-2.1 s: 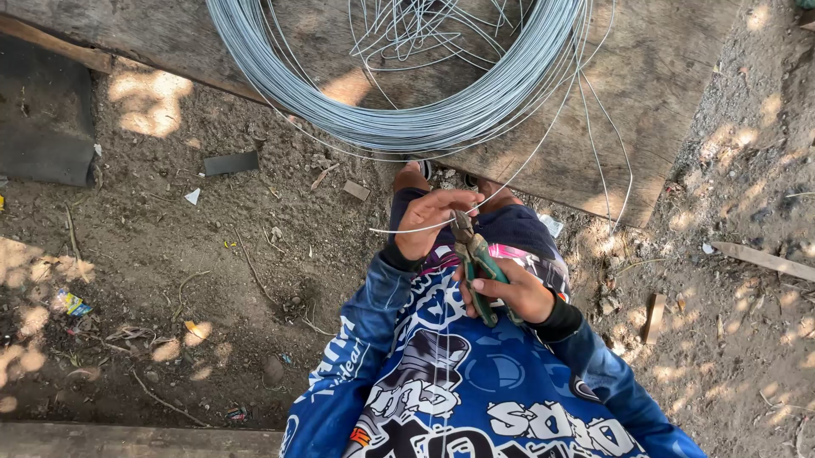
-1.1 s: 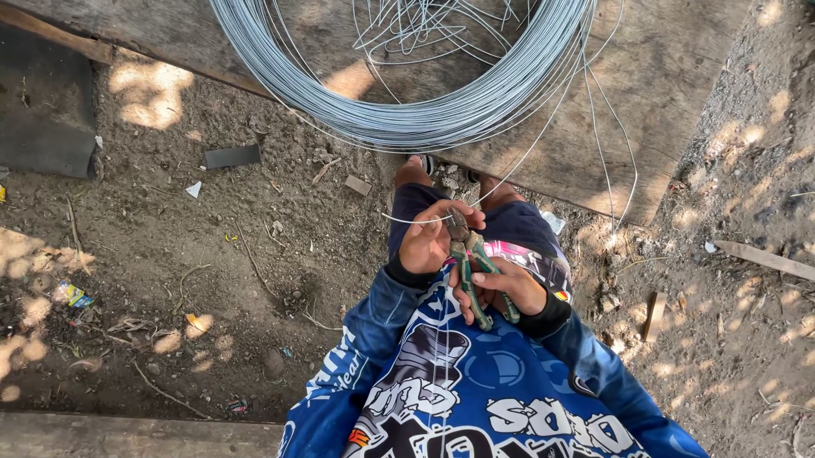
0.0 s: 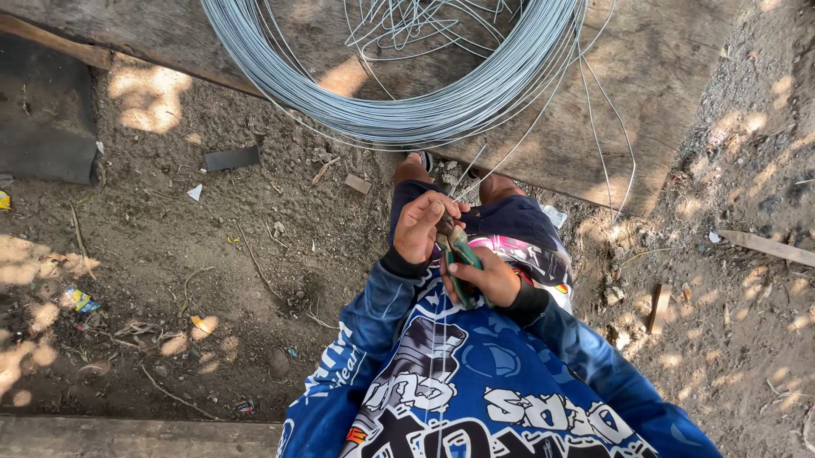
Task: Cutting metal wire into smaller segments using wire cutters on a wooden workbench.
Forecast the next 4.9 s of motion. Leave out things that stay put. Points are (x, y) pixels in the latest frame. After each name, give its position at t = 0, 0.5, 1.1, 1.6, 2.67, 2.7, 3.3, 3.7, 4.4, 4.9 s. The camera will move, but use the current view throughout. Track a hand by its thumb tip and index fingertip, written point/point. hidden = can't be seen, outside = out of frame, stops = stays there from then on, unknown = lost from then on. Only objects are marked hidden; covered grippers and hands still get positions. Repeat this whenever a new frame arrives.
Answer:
green-handled wire cutters: (456, 252) (456, 247) (454, 245) (451, 244) (458, 252) (458, 252) (503, 238) (507, 224) (472, 224) (493, 267)
short bent wire piece: (444, 210) (440, 209) (443, 207) (442, 205) (434, 198) (432, 196) (420, 216) (420, 218) (409, 216) (422, 234)
long loose strand of coiled wire: (522, 140) (528, 144) (538, 144) (544, 144) (534, 123) (533, 123) (521, 126) (522, 128) (529, 142) (524, 150)
left hand: (441, 205)/(455, 216) (438, 195)/(461, 195) (463, 172)/(472, 197) (475, 185)/(471, 202) (486, 156)/(491, 175) (483, 152)/(489, 172) (453, 183)/(469, 192) (441, 171)/(453, 183) (336, 171)/(363, 187) (364, 206)/(389, 221)
right hand: (443, 269)/(445, 281) (445, 268)/(449, 275) (448, 269)/(450, 275) (445, 268)/(449, 272) (447, 286)/(434, 262) (452, 287)/(434, 254) (494, 266)/(494, 260) (491, 257)/(486, 221) (457, 236)/(454, 220) (493, 301)/(468, 273)

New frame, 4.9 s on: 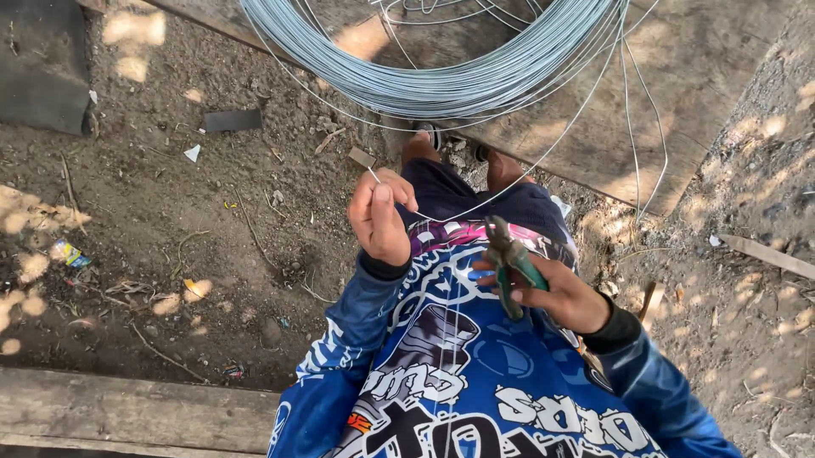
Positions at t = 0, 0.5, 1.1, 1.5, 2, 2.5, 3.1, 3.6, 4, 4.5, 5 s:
green-handled wire cutters: (509, 260) (490, 261) (484, 261) (485, 260) (487, 268) (482, 265) (482, 262) (479, 259) (473, 261) (487, 268) (490, 272)
short bent wire piece: (439, 220) (443, 223) (445, 222) (447, 223) (458, 224) (456, 213) (471, 206) (471, 207) (466, 213) (478, 214) (475, 220)
long loose strand of coiled wire: (560, 137) (559, 140) (559, 140) (561, 138) (555, 134) (544, 125) (546, 130) (560, 140) (559, 140) (571, 130) (566, 143)
left hand: (381, 185)/(405, 203) (388, 191)/(410, 211) (389, 194)/(411, 210) (396, 197)/(421, 209) (452, 210)/(489, 193) (448, 216)/(481, 200) (467, 210)/(480, 220) (468, 202)/(483, 219) (483, 191)/(499, 172) (502, 161)/(525, 183) (490, 227)/(498, 256)
right hand: (507, 295)/(482, 264) (493, 288)/(472, 272) (487, 287)/(467, 269) (485, 280)/(473, 283) (477, 285)/(471, 297) (486, 278)/(464, 283) (479, 275)/(464, 283) (469, 270)/(462, 279) (464, 274)/(461, 282) (482, 283)/(466, 294) (485, 290)/(499, 281)

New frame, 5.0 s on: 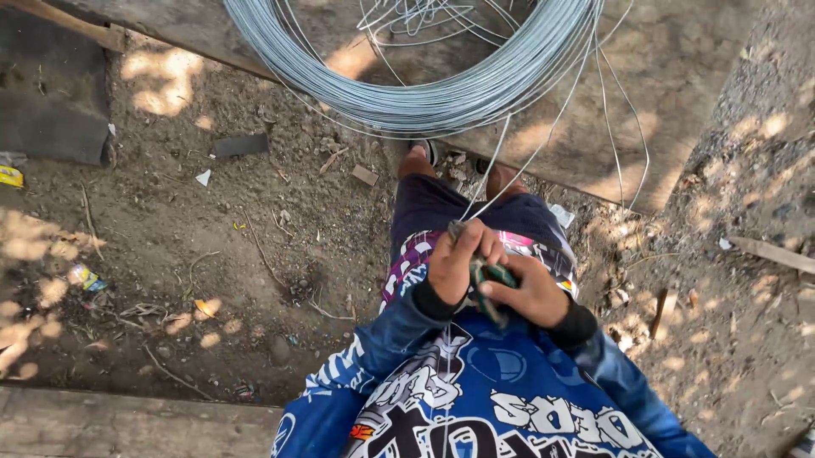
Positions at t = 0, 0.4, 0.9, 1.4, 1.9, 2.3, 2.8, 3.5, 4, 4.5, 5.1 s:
green-handled wire cutters: (481, 270) (492, 259) (486, 264) (484, 262) (475, 253) (511, 258) (526, 171) (538, 160) (544, 162) (550, 159) (537, 162)
short bent wire piece: (463, 219) (479, 213) (474, 216) (470, 213) (450, 209) (454, 215) (493, 237) (484, 235) (488, 243) (510, 255) (514, 226)
long loose strand of coiled wire: (548, 137) (556, 128) (543, 126) (540, 130) (552, 135) (553, 131) (616, 142) (619, 147) (619, 148) (615, 144) (610, 134)
left hand: (477, 225)/(487, 253) (471, 221)/(504, 237) (493, 201)/(514, 193) (487, 200)/(507, 189) (471, 196)/(490, 189) (458, 193)/(485, 178) (484, 246)/(512, 243) (457, 239)/(467, 261) (467, 248)/(472, 268) (493, 271)/(517, 267) (534, 233)/(520, 242)
right hand: (478, 288)/(493, 278) (493, 293)/(509, 249) (480, 303)/(497, 265) (476, 314)/(476, 287) (492, 287)/(489, 238) (524, 282)/(511, 256) (523, 191)/(512, 196) (529, 182)/(523, 189) (535, 182)/(525, 192) (542, 179)/(535, 189) (515, 182)/(516, 189)

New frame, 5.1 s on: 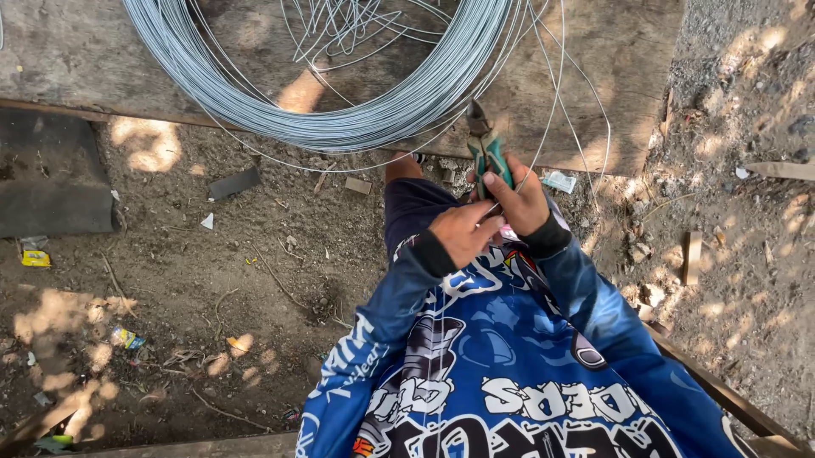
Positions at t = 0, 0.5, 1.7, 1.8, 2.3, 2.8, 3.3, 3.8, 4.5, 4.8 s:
green-handled wire cutters: (486, 153) (510, 189) (482, 198) (481, 198) (479, 225) (499, 240) (492, 231) (480, 230) (482, 217) (483, 214)
short bent wire piece: (483, 219) (462, 199) (441, 192) (440, 192) (431, 190) (437, 195) (446, 204) stops
long loose strand of coiled wire: (554, 108) (525, 102) (489, 109) (487, 109) (482, 110) (488, 114) (497, 116) (491, 119) (479, 122) (479, 120)
left hand: (506, 221)/(496, 232) (458, 208)/(472, 176) (432, 199)/(447, 176) (432, 201)/(447, 177) (424, 196)/(437, 172) (433, 201)/(448, 176) (443, 208)/(457, 183) (437, 214)/(455, 189) (431, 214)/(449, 191) (432, 213)/(447, 191)
right hand: (469, 177)/(474, 183) (492, 214)/(494, 214) (480, 223)/(502, 220) (482, 223)/(503, 222) (482, 251)/(497, 248) (517, 248)/(510, 268) (505, 229)/(498, 249) (485, 219)/(464, 233) (478, 253)/(464, 202) (479, 255)/(466, 211)

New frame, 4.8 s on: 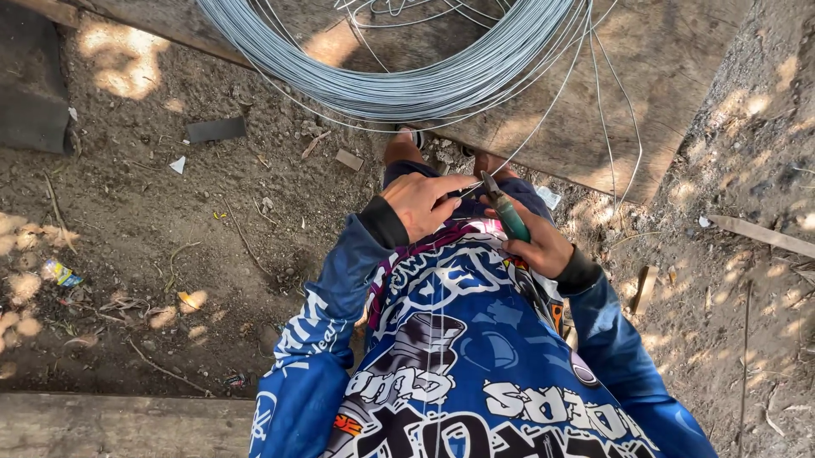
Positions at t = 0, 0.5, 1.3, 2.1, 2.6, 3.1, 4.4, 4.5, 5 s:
green-handled wire cutters: (504, 210) (500, 206) (499, 202) (516, 216) (506, 230) (502, 222) (490, 244) (476, 247) (496, 227)
short bent wire piece: (463, 193) (460, 190) (457, 187) (452, 180) (461, 188) (470, 206) (450, 182) (454, 181) (439, 125)
long loose strand of coiled wire: (548, 112) (541, 110) (594, 32) stops
left hand: (456, 199)/(474, 179) (451, 195)/(473, 177) (454, 191)/(472, 172) (469, 190)/(470, 186) (488, 182)/(478, 186) (489, 182)/(479, 197) (426, 145)/(443, 148) (430, 143)/(448, 146) (423, 98)/(448, 110)
right hand: (492, 250)/(486, 204) (495, 247)/(486, 222) (489, 222)/(486, 223) (489, 228)/(483, 222) (477, 237)/(475, 236) (475, 236)/(475, 236) (469, 239)/(466, 219) (464, 240)/(461, 224) (474, 225)/(475, 206)

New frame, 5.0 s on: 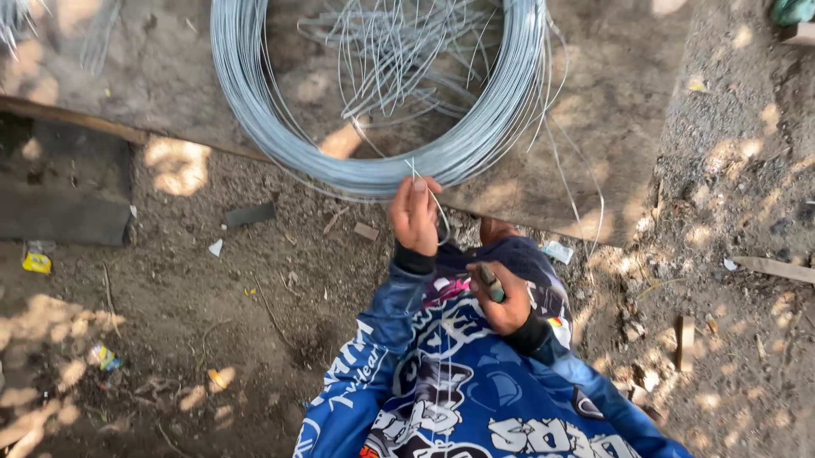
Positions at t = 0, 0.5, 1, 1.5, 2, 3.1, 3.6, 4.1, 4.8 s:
green-handled wire cutters: (490, 282) (487, 262) (488, 263) (493, 264) (491, 261) (469, 251) (468, 238) (471, 243) (439, 282)
short bent wire piece: (433, 201) (404, 73) hidden hidden hidden hidden hidden hidden hidden
long loose strand of coiled wire: (545, 112) (545, 112) (543, 104) (506, 193) (448, 213) (404, 233) (398, 234) (409, 231) (403, 260)
left hand: (418, 182)/(439, 189) (412, 98)/(400, 89) (532, 138)/(517, 157) (470, 266)/(466, 283) (375, 251)/(379, 255) (343, 246)/(353, 238) (343, 250)/(354, 243) (366, 250)/(369, 237) (395, 260)/(403, 257)
right hand: (471, 282)/(470, 265) (468, 279)/(471, 281) (464, 280)/(473, 281) (479, 273)/(487, 271) (481, 288)/(471, 266) (463, 276)/(453, 268) (465, 262)/(457, 240) (466, 260)/(461, 236) (430, 307)/(437, 299)

